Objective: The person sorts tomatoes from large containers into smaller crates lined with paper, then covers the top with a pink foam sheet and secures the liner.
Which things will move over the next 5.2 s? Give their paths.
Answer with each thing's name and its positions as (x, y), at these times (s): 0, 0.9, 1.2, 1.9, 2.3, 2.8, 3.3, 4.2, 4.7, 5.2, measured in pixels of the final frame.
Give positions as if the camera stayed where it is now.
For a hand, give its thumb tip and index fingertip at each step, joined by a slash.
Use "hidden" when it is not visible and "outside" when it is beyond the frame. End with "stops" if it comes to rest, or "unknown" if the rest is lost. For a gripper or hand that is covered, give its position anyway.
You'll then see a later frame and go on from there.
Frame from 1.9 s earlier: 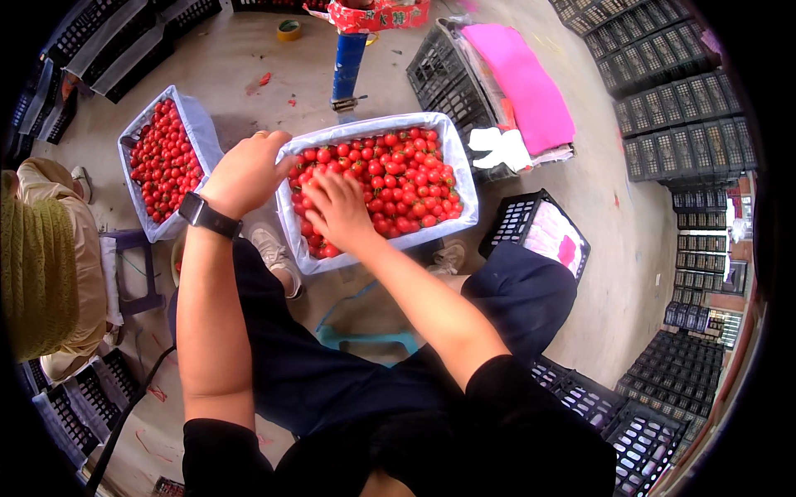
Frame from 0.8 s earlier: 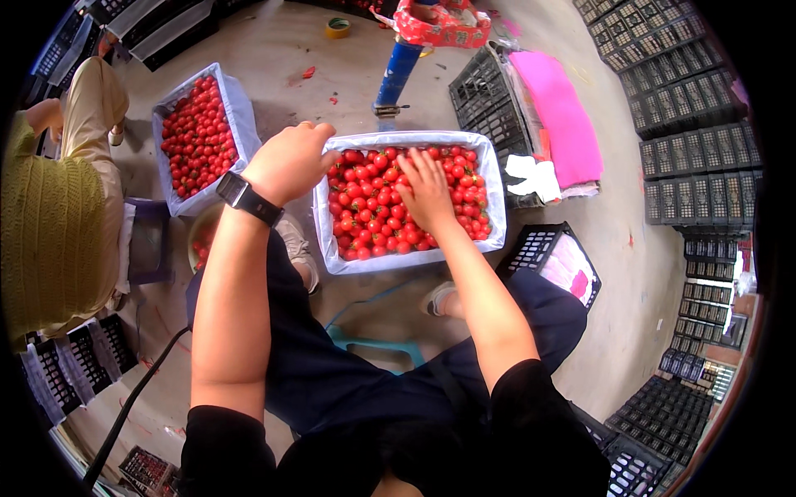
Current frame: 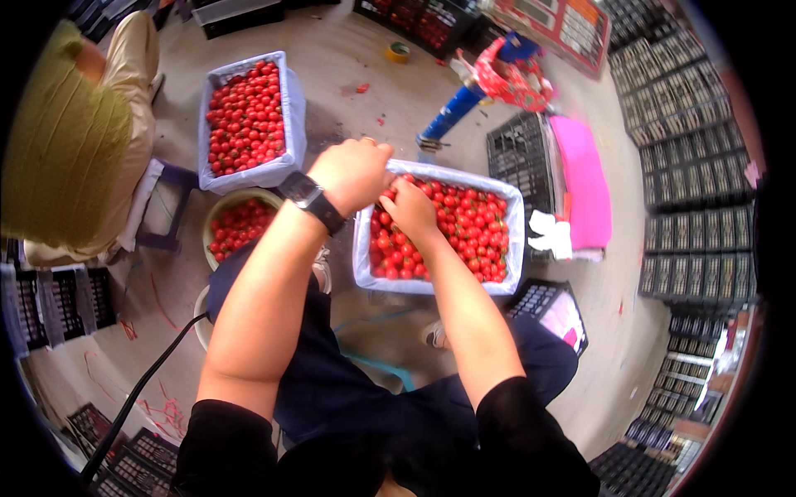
cream plastic basin of tomatoes: (201, 318) (201, 318) (201, 318) (201, 318) (201, 318) (201, 318) (201, 318) (228, 325) (171, 323) (537, 336)
left hand: (389, 176)/(380, 161) (384, 175)/(373, 163) (384, 177)/(373, 164) (391, 179)/(387, 162) (393, 178)/(390, 161) (405, 168)/(403, 154) (206, 284)/(208, 277) (249, 352)/(245, 346) (210, 363)/(212, 346) (418, 295)/(440, 265)
right hand: (387, 195)/(395, 192) outside (395, 214)/(401, 186) (489, 227)/(497, 209) (483, 237)/(492, 217) (443, 240)/(444, 219) (469, 299)/(462, 292) (445, 307)/(437, 301) (443, 294)/(432, 285) (624, 308)/(609, 258)

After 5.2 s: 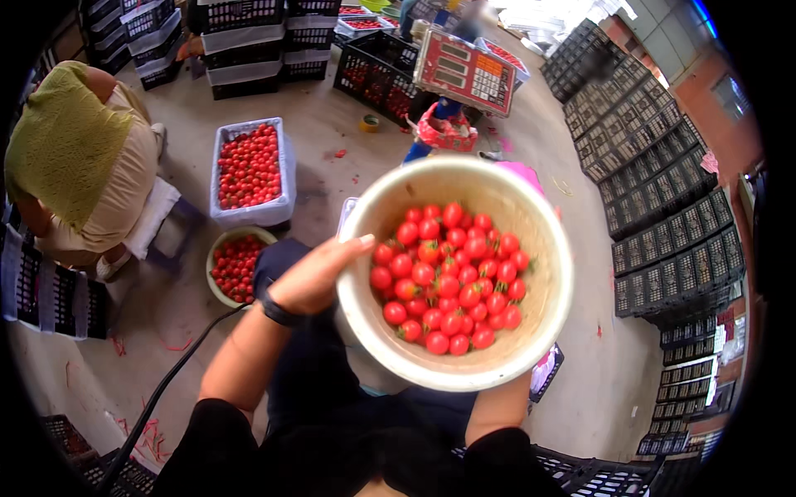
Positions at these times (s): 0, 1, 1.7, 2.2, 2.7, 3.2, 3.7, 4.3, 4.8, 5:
cream plastic basin of tomatoes: (455, 272) (434, 306) (437, 297) (445, 303) (449, 297) (449, 307) (454, 312) (382, 200) (339, 199) (347, 197)
left hand: (364, 242)/(382, 237) (379, 284)/(402, 283) (378, 278)/(397, 276) (387, 283)/(408, 285) (386, 277)/(407, 278) (391, 282)/(409, 281) (404, 290)/(415, 289) (353, 265)/(348, 254) (329, 260)/(314, 249) (338, 261)/(324, 249)

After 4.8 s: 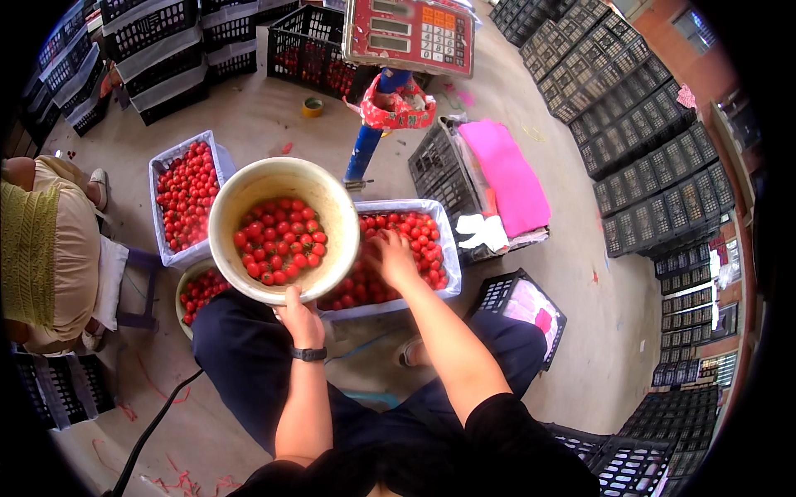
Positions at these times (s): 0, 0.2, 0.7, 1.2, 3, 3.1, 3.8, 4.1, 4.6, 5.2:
cream plastic basin of tomatoes: (284, 230) (294, 224) (320, 224) (316, 226) (324, 231) (323, 231) (92, 325) (179, 384) (210, 386) (242, 378)
left hand: (295, 287)/(278, 276) (305, 287)/(289, 273) (323, 290)/(300, 272) (322, 291)/(300, 274) (327, 292)/(304, 274) (326, 292)/(305, 274) (126, 362)/(127, 350) (198, 395)/(198, 388) (247, 380)/(256, 375) (366, 314)/(374, 290)
right hand: (370, 261)/(373, 240) (378, 258)/(382, 242) (407, 217)/(402, 197) (387, 265)/(404, 239) (421, 226)/(408, 222) (425, 227)/(413, 223) (440, 279)/(430, 275) (375, 279)/(379, 258) (363, 260)/(362, 236) (438, 240)/(434, 229)

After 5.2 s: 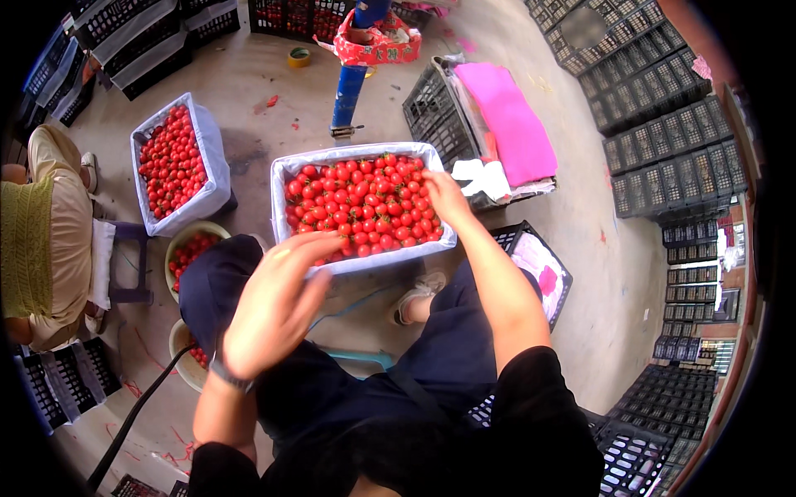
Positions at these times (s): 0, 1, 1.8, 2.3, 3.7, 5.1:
handful of red cherry tomatoes: hidden hidden hidden hidden (356, 166) (288, 129)
left hand: (324, 277)/(334, 247) (353, 245)/(349, 240) (349, 245)/(346, 245) (353, 246)/(348, 242) (347, 140)/(384, 146) (278, 103)/(296, 101)
right hand: (430, 186)/(426, 174) (409, 192)/(412, 172) (411, 188)/(418, 182) (420, 201)/(420, 194) (362, 170)/(368, 138) (398, 172)/(399, 168)

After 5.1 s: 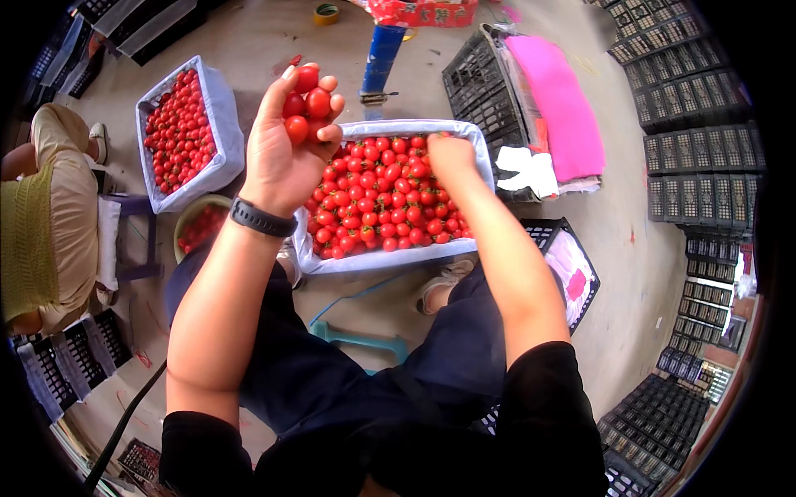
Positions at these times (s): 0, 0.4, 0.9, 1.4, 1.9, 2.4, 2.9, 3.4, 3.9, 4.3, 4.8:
handful of red cherry tomatoes: (306, 106) (335, 115) (357, 130) (364, 122) (352, 126) (391, 150) (385, 142) (377, 133) (359, 126) stops
left hand: (293, 74)/(318, 70) (318, 86)/(342, 88) (340, 86)/(366, 91) (342, 88)/(365, 89) (340, 98)/(359, 94) (380, 117)/(402, 123) (377, 113)/(401, 120) (364, 105)/(392, 110) (345, 98)/(376, 100) (354, 101)/(373, 107) (346, 92)/(383, 103)
right hand: (436, 152)/(437, 147) (461, 106)/(445, 111) (366, 137)/(360, 104) (472, 86)/(437, 76) (469, 174)/(464, 169) (474, 181)/(472, 177) (481, 184)/(479, 178) (450, 150)/(451, 148) (450, 157)/(452, 152) (418, 101)/(412, 93) (442, 108)/(431, 104)

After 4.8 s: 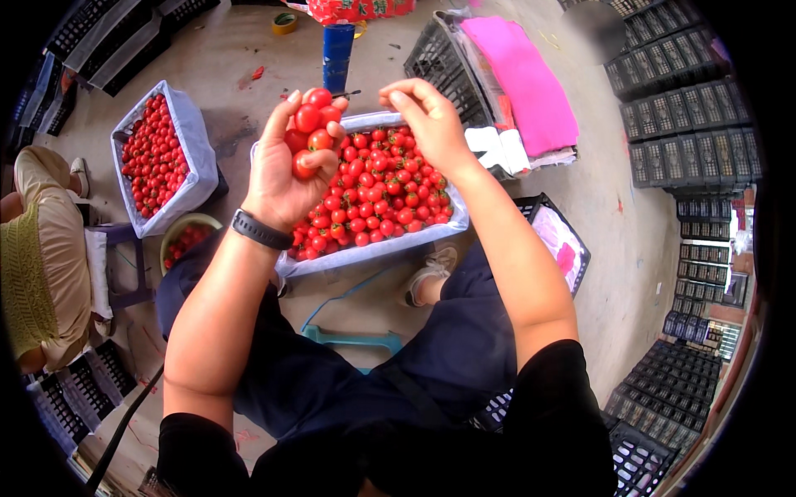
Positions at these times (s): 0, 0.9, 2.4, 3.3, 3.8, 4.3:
handful of red cherry tomatoes: (313, 130) (180, 121) hidden hidden hidden hidden
left hand: (295, 94)/(334, 100) (157, 103)/(175, 100) (228, 296)/(216, 296) (240, 321)/(231, 324) (244, 312)/(224, 315) (254, 314)/(235, 314)
right hand: (395, 97)/(385, 95) (443, 144)/(436, 144) (553, 208)/(543, 203) (567, 216)/(558, 211) (577, 227)/(567, 223) (568, 213)/(558, 211)

